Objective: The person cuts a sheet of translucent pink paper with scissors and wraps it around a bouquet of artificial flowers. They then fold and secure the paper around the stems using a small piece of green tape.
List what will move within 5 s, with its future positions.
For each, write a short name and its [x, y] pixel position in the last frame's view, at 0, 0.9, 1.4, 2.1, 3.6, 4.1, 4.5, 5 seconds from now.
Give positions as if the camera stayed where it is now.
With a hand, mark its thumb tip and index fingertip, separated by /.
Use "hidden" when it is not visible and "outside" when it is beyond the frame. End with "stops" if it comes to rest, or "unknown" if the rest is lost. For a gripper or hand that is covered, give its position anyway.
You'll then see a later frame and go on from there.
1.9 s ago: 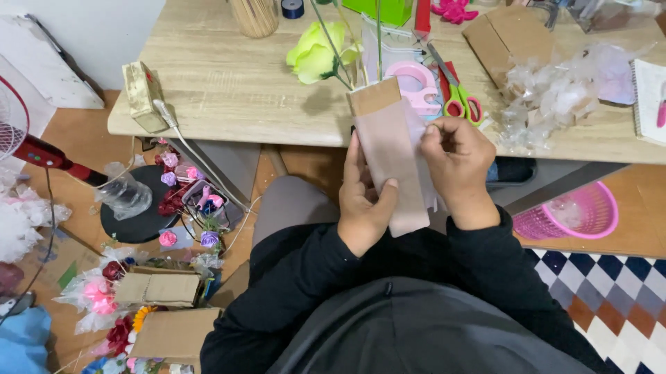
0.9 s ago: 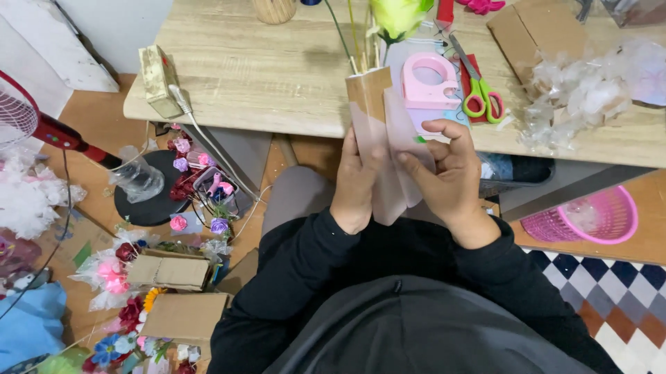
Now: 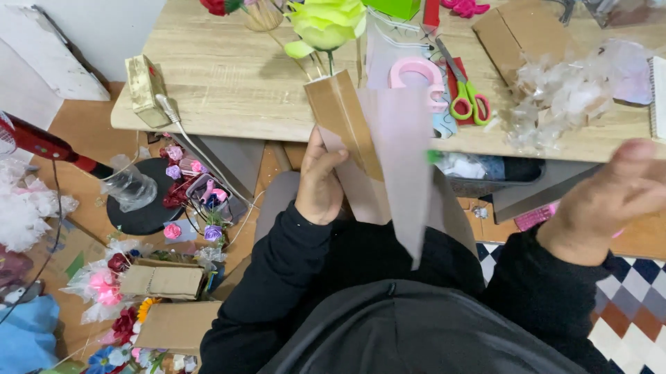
artificial flower bouquet in cardboard holder: [339, 114] [311, 110] [279, 109] [289, 72] [293, 104] stops
translucent pink paper sheet: [395, 161] [382, 144] [402, 112] [361, 188] [410, 208] [412, 205] [396, 198] [410, 180]
small green tape piece: [432, 157] [366, 154] [427, 59] hidden hidden hidden hidden hidden
left hand: [343, 150]/[336, 111] [309, 126]/[295, 90] [239, 84]/[274, 73] [277, 66]/[281, 54] [367, 110]/[373, 119] [407, 140]/[416, 137] [403, 137]/[408, 138] [413, 131]/[414, 127]

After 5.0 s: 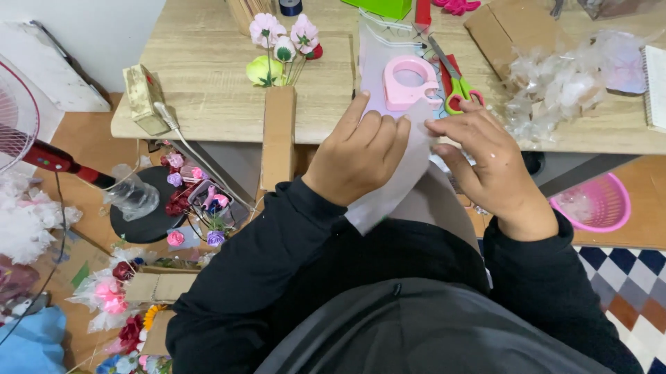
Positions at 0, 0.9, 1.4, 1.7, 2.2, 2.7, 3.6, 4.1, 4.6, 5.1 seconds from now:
translucent pink paper sheet: [401, 175] [361, 199] [372, 216] [376, 219] [379, 217] [386, 131] [336, 86] [398, 140] [405, 191] [409, 197]
small green tape piece: hidden hidden hidden hidden hidden [473, 184] [452, 98] [417, 122] [427, 152] hidden
clear tape scrap: hidden hidden [414, 170] [418, 170] [424, 160] [581, 86] hidden hidden hidden hidden
left hand: [402, 126]/[402, 123] [391, 131]/[381, 141] [409, 159]/[399, 151] [406, 163]/[397, 161] [388, 148]/[377, 158] [292, 87]/[313, 99] [224, 110]/[235, 91] [304, 138]/[291, 88] [416, 156]/[403, 157] [415, 154]/[409, 156]
right hand: [433, 142]/[427, 126] [421, 143]/[429, 143] [422, 164]/[428, 160] [430, 160]/[436, 162] [443, 160]/[447, 166] [581, 86]/[583, 85] [430, 131]/[445, 98] [422, 154]/[413, 110] [444, 174]/[425, 126] [431, 155]/[425, 153]

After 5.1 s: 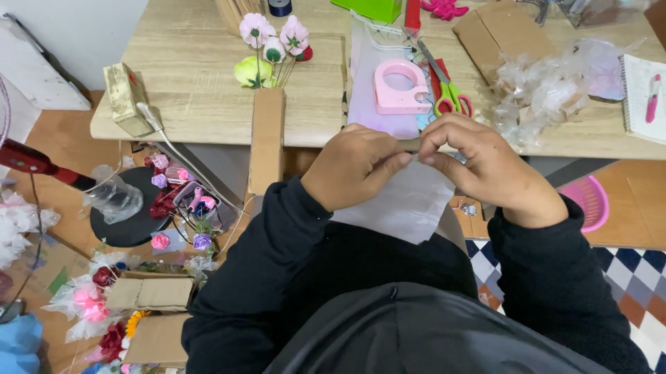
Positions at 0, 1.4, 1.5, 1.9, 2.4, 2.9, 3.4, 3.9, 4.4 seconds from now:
translucent pink paper sheet: [401, 199] [368, 119] [367, 118] [386, 144] [377, 132] [371, 47] [384, 65] [382, 71] [382, 71]
pink tape dispenser: [401, 87] [401, 87] [401, 87] [401, 87] [401, 87] [401, 87] [457, 27] [475, 3] [405, 60]
left hand: [407, 157]/[402, 158] [278, 85]/[292, 92] [275, 85]/[288, 92] [312, 95]/[322, 102] [393, 161]/[374, 116] [363, 100]/[374, 72] [404, 135]/[383, 106] [408, 139]/[385, 105] [406, 134]/[384, 96]
right hand: [423, 158]/[417, 156] [555, 86]/[548, 85] [570, 81]/[563, 76] [494, 106]/[492, 85] [420, 99]/[420, 103] [421, 73]/[412, 57] [439, 69]/[449, 45] [456, 55]/[467, 36] [413, 89]/[416, 54]

